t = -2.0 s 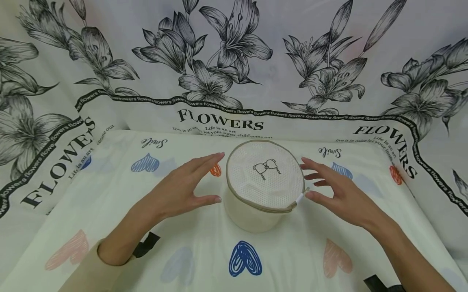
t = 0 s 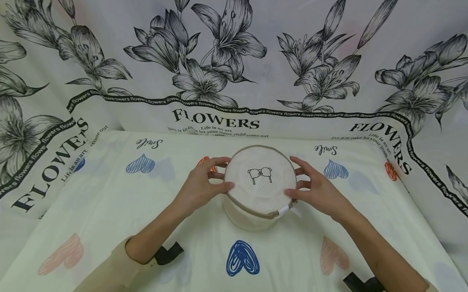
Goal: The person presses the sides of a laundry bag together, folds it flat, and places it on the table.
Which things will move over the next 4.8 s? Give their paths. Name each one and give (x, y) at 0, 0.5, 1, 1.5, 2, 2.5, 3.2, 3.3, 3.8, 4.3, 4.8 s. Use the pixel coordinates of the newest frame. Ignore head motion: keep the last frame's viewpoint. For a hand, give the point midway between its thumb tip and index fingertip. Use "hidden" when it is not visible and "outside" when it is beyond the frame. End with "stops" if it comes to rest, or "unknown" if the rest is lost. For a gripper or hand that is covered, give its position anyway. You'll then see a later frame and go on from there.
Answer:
round white mesh laundry bag: (260, 184) (259, 187) (259, 188) (258, 190) (257, 192) (256, 194) (255, 196) stops
left hand: (226, 174) (228, 178) (229, 181) (228, 183) (229, 186) (229, 187) (227, 189) (227, 190) (238, 198) (243, 201) (246, 204)
right hand: (283, 175) (282, 181) (278, 182) (276, 183) (274, 187) (272, 191) (270, 194) (269, 195) (263, 196) (260, 198) (255, 202)

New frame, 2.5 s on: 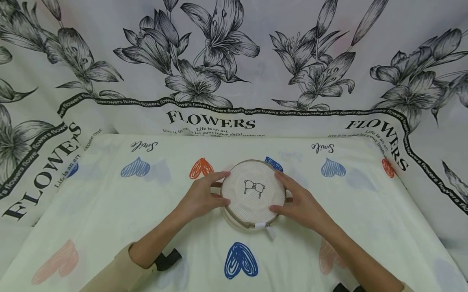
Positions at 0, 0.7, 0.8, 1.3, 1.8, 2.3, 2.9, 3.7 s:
left hand: (225, 189) (223, 191) (223, 191) (234, 199) (240, 202) (242, 206) stops
right hand: (268, 191) (266, 195) (266, 195) (260, 197) (257, 199) (251, 203) (251, 204) unknown

